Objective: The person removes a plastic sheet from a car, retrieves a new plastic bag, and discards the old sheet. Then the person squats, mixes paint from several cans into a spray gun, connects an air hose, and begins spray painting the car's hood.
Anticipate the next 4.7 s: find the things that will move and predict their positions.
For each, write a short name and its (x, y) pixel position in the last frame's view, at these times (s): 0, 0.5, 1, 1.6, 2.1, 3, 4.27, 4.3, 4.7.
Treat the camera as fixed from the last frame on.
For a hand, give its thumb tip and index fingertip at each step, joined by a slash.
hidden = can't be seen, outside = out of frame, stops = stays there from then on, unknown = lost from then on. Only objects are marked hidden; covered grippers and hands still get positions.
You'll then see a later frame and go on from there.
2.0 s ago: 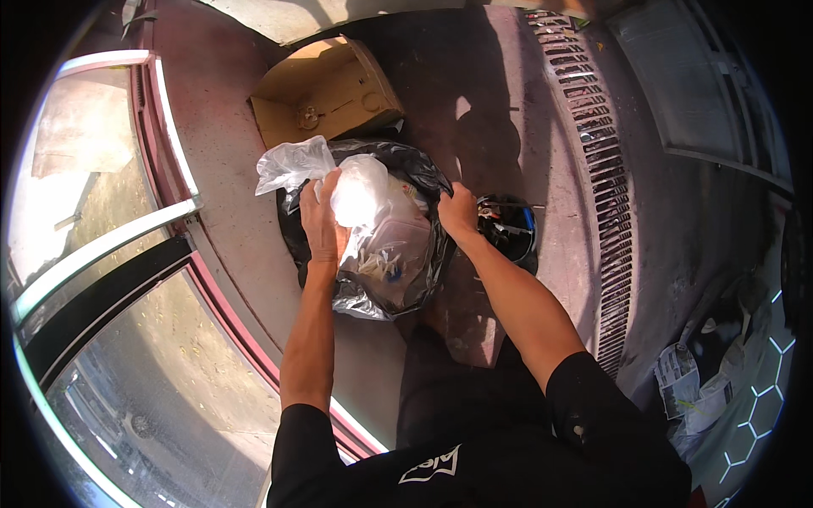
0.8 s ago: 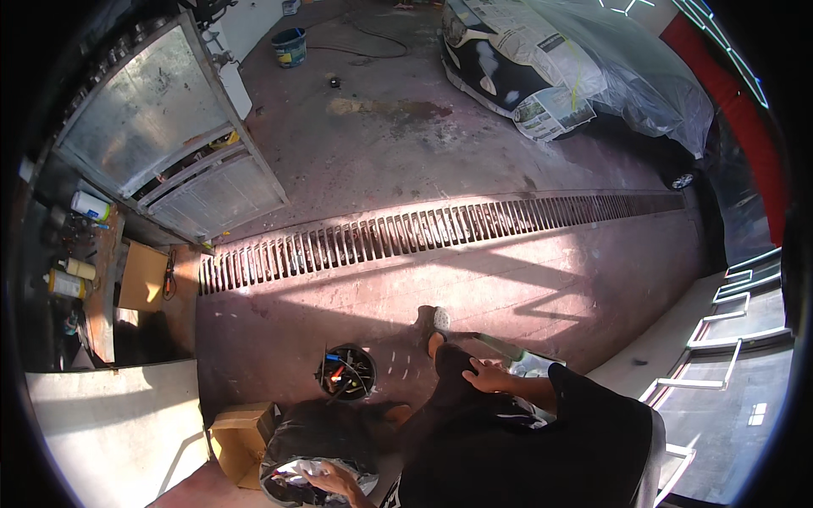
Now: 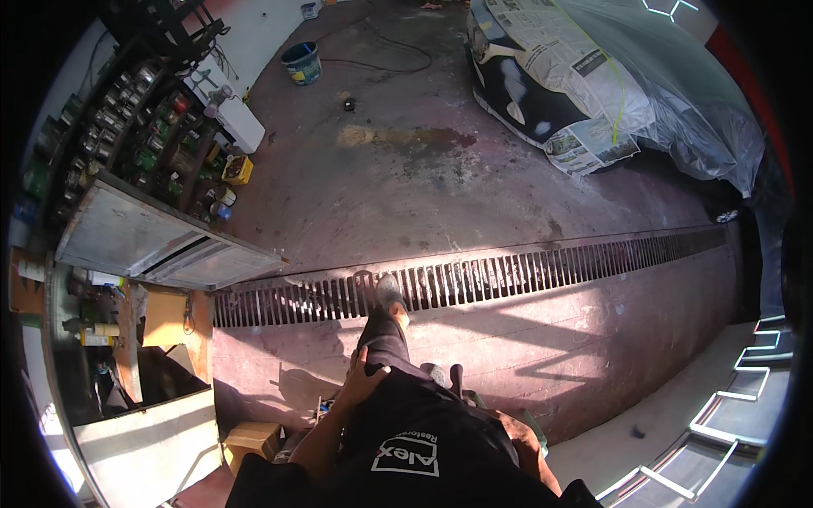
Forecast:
left hand: (387, 370)/(364, 348) (330, 244)/(346, 265) (320, 184)/(327, 200) (296, 129)/(295, 143) (261, 134)/(262, 144) (319, 62)/(320, 68) outside/(369, 0) outside outside
right hand: (480, 433)/(468, 423) (482, 271)/(475, 289) (427, 152)/(422, 170) (374, 32)/(377, 40) (365, 60)/(371, 67) (380, 72)/(383, 78) outside/(410, 0) outside outside

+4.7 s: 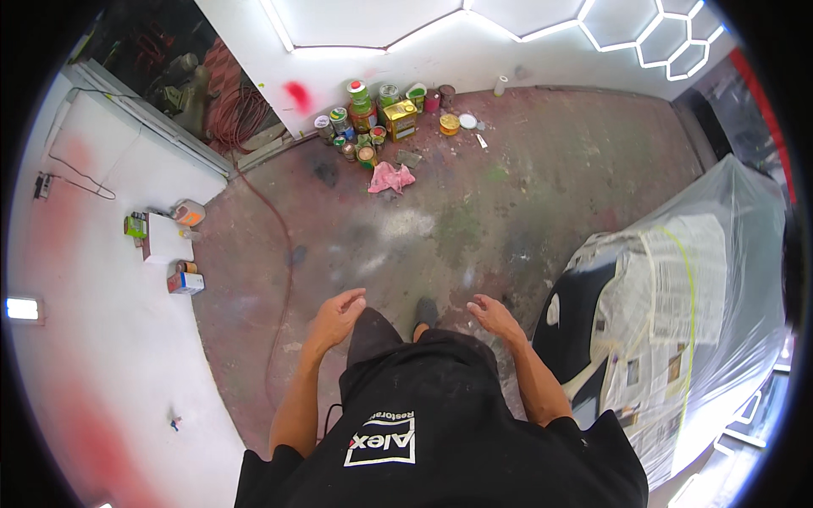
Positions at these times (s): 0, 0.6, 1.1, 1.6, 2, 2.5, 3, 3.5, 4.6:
green can of grey paint: (389, 95) (389, 95) (389, 95) (387, 95) (389, 93) (383, 90) (357, 121) (340, 172) (345, 169)
round metal paint can lid: hidden (387, 88) (387, 88) (387, 88) (388, 88) (385, 84) (358, 112) (338, 171) (349, 157)
left hand: (362, 302)/(362, 293) (403, 241)/(409, 241) (404, 181)/(406, 186) (400, 149)/(399, 150) (391, 141)/(389, 141) (387, 116)/(382, 112) (383, 129)/(353, 134) (358, 172)/(337, 179) (359, 172)/(337, 175)
right hand: (470, 306)/(476, 297) (449, 174)/(457, 172) (399, 107)/(407, 95) (388, 97)/(390, 82) (390, 95)/(390, 80) (392, 91)/(381, 78) (364, 120)/(351, 108) (343, 179)/(339, 162) (353, 160)/(347, 152)

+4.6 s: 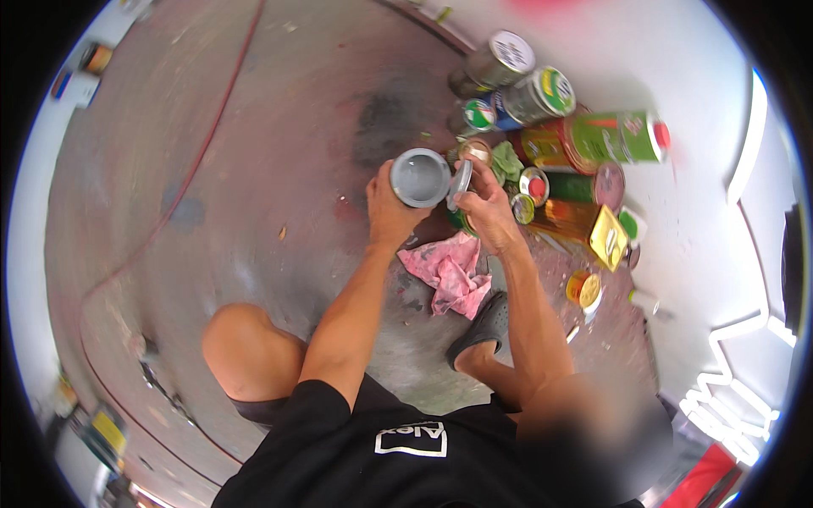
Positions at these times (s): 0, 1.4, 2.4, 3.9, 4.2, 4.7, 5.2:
green can of grey paint: (420, 178) (412, 160) (412, 160) (412, 160) (412, 160) (412, 160) (426, 178)
round metal paint can lid: (460, 184) (417, 228) stops
spray gun with metal cup: (144, 358) hidden (165, 355) (216, 208) (184, 139) (182, 145) (219, 139)
round paint-stained spray cup lid: (137, 344) (137, 344) (137, 344) (349, 226) (350, 250) (353, 288) (353, 288)
left hand: (430, 205)/(395, 161) (220, 199)/(215, 184) (163, 360)/(159, 360) (207, 235)/(205, 214) (183, 170)/(202, 166) (196, 165)/(207, 177) (228, 169)/(231, 174)
right hand: (457, 200)/(464, 158) (512, 192)/(507, 191) (375, 260)/(367, 238) (333, 238)/(341, 229) (323, 295)/(334, 258) (385, 196)/(452, 176) (393, 196)/(451, 163)

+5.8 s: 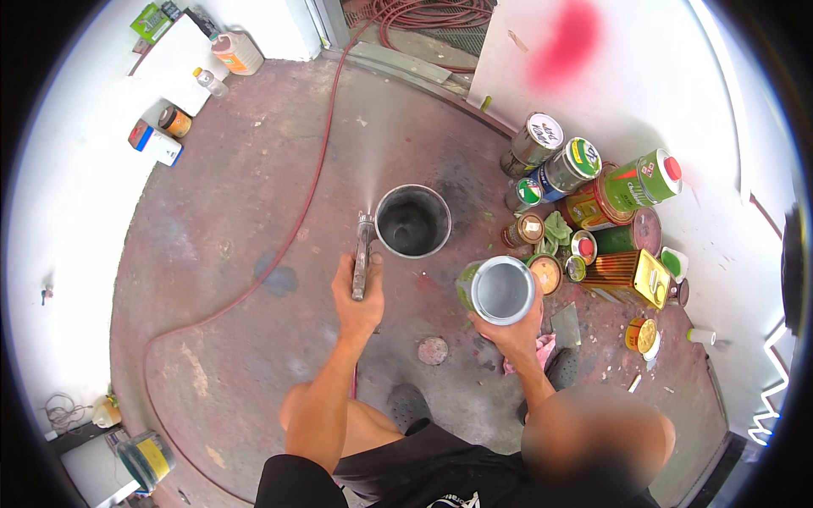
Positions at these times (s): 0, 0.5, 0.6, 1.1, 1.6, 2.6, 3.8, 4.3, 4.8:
green can of grey paint: (498, 290) (484, 291) (478, 291) (487, 291) (488, 285) (581, 253) (577, 260) (591, 259) (517, 213)
spray gun with metal cup: (385, 235) (383, 234) (384, 234) (378, 233) (392, 237) (462, 267) (469, 271) (467, 277) (387, 264)
left hand: (375, 258)/(369, 274) (376, 258)/(369, 270) (376, 257)/(370, 268) (373, 256)/(365, 273) (382, 259)/(376, 270) (441, 285)/(431, 269) (453, 287)/(442, 271) (450, 292)/(442, 275) (389, 279)/(387, 279)
right hand: (470, 314)/(519, 266) (461, 321)/(505, 270) (456, 320)/(500, 269) (464, 323)/(509, 260) (466, 321)/(510, 258) (564, 296)/(620, 208) (571, 283)/(613, 214) (567, 313)/(626, 203) (489, 244)/(537, 192)

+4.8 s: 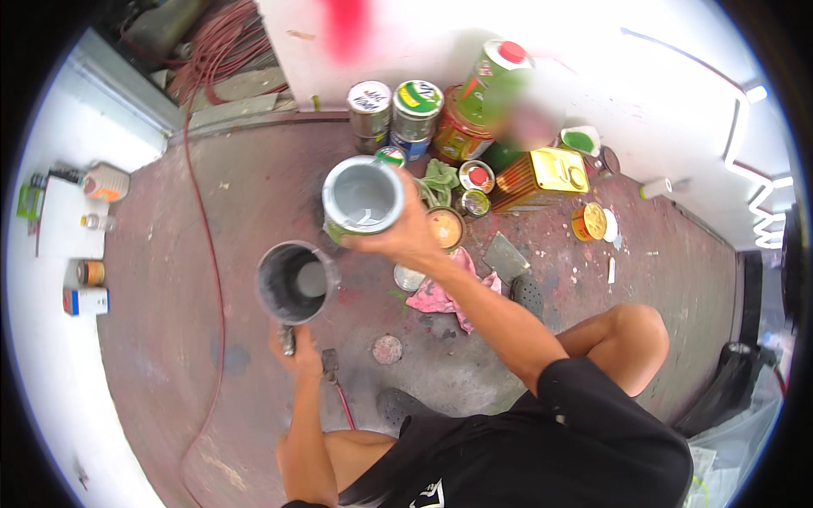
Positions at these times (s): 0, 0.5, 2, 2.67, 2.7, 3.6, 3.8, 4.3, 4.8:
green can of grey paint: (363, 198) (359, 217) stops
spray gun with metal cup: (292, 302) (244, 314) (305, 255) (316, 261) (313, 267) (315, 292) (317, 290) stops
left hand: (300, 315)/(301, 314) (258, 317)/(271, 317) (314, 272)/(311, 270) (325, 276)/(331, 287) (325, 278)/(332, 289) (326, 296)/(333, 304) stops
right hand: (352, 242)/(377, 165) (350, 244)/(378, 199) (508, 56)/(511, 59) (609, 159)/(610, 160) (605, 167)/(605, 168) (467, 179)/(472, 176) stops

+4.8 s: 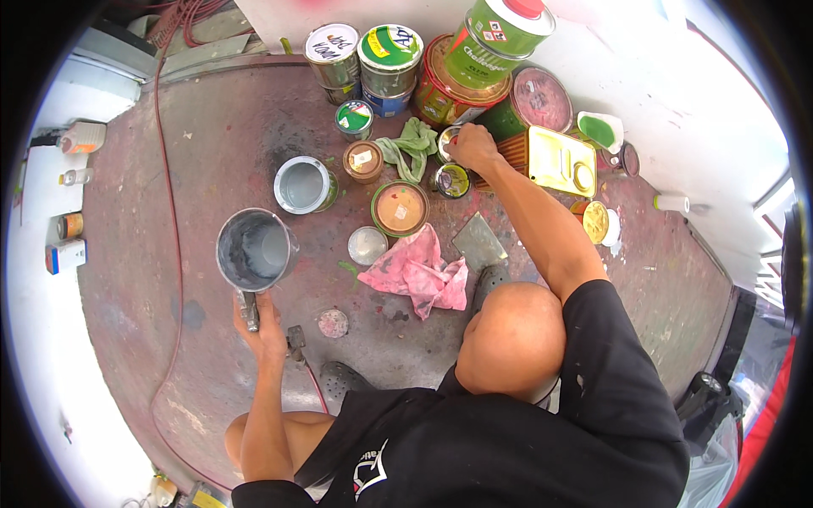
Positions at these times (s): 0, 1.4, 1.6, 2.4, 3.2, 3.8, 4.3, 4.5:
spray gun with metal cup: (253, 272) (259, 245) (271, 238) (275, 238) (241, 261) (227, 318) (230, 308) (233, 297)
small metal can with red spout: (453, 145) (292, 266) (294, 264) (293, 267) (295, 265) (315, 269) (316, 269) (310, 263)
small red screw cap: hidden (290, 265) (291, 266) (291, 264) hidden hidden (296, 308) (296, 308)
left hand: (257, 284)/(267, 287) (271, 268)/(264, 269) (283, 261)/(272, 262) (284, 261)/(270, 263) (251, 280)/(254, 283) (233, 336)/(232, 334) (236, 330)/(230, 322) (244, 330)/(240, 322)
right hand: (448, 148)/(464, 138) (286, 277)/(296, 256) (292, 278)/(292, 259) (309, 274)/(289, 269) (310, 286)/(305, 238) (307, 297)/(324, 240) (306, 305)/(325, 231) (303, 305)/(322, 216)

